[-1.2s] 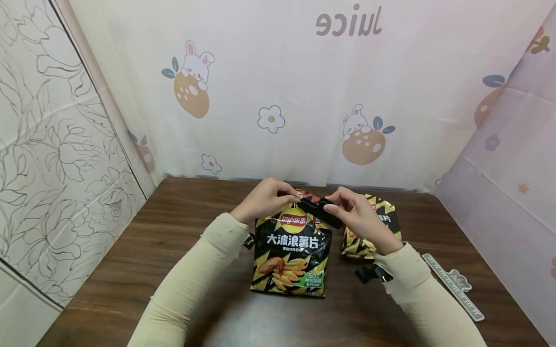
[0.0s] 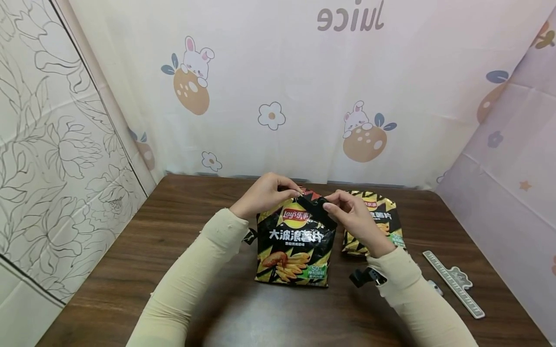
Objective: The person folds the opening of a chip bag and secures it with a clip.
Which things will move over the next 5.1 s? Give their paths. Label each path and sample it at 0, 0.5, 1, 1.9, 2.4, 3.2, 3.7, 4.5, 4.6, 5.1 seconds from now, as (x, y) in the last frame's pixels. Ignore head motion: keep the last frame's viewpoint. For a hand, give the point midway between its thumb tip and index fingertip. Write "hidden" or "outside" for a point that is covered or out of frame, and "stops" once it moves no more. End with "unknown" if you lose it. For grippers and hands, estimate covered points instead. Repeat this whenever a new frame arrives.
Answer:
yellow and black chip bag: (295, 241) (294, 241) (294, 240) (294, 238) (293, 237) (288, 237) (283, 235) (258, 233) (254, 232) (236, 224)
black bag clip: (318, 209) (317, 211) (317, 211) (317, 210) (316, 209) (310, 206) (305, 205) (278, 204) (275, 204) (257, 196)
left hand: (309, 195) (310, 193) (296, 184) (284, 222) (288, 239) (284, 236) (279, 236) (252, 236) (248, 234) (225, 228)
right hand: (333, 205) (331, 206) (332, 205) (331, 203) (328, 201) (326, 214) (312, 231) (289, 231) (285, 230) (269, 224)

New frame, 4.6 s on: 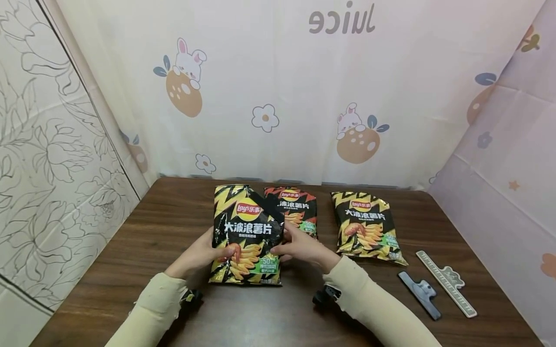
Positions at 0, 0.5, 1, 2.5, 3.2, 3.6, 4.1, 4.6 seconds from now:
yellow and black chip bag: (248, 234) (229, 227) (220, 219) (217, 218) (218, 218) (219, 220) (215, 219) (215, 219)
black bag clip: (268, 205) (251, 197) (240, 191) (238, 194) stops
left hand: (242, 237) (219, 231) (208, 222) (205, 209) (205, 210) (214, 203) (249, 205) (262, 205)
right hand: (279, 232) (263, 226) (255, 218) (249, 213) (247, 216) (269, 210) (307, 201) (328, 205)

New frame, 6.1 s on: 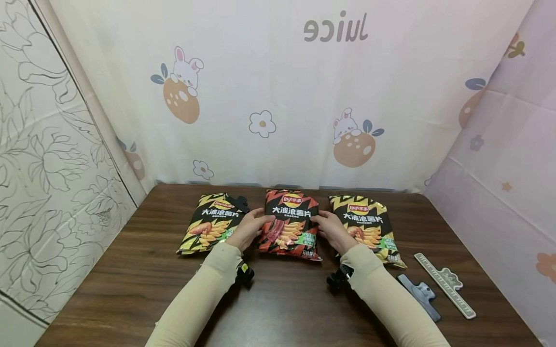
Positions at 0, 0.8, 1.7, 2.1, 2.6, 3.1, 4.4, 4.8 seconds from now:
red and black chip bag: (289, 225) (290, 225) (289, 233) (288, 239) (287, 243) (285, 244) stops
left hand: (276, 213) (275, 212) (277, 218) (279, 223) (278, 228) (276, 229) (256, 205) (287, 196)
right hand: (325, 215) (322, 213) (324, 221) (322, 228) (323, 228) (324, 219) (322, 219) (320, 219)

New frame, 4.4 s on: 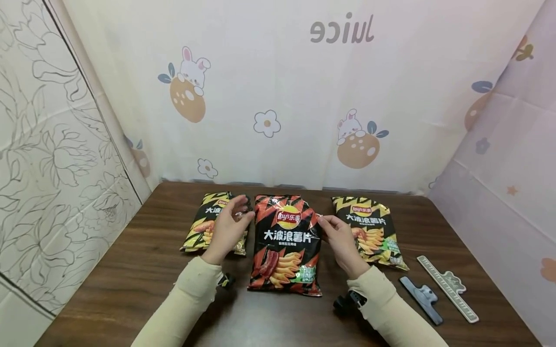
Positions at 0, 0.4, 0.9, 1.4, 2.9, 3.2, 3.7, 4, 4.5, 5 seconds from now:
left hand: (259, 204) (291, 196) (311, 199) (309, 201) (302, 201) (302, 200) (302, 200) (301, 200) (306, 203) (309, 206)

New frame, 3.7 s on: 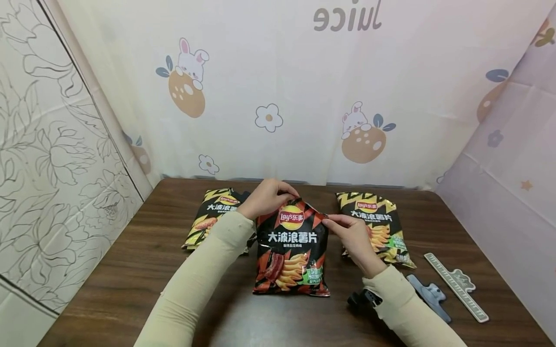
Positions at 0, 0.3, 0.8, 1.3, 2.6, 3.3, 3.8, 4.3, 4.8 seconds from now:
right hand: (332, 219) (332, 220) (332, 220) (333, 220) (326, 223) (326, 225) (327, 227) (329, 230) (331, 233)

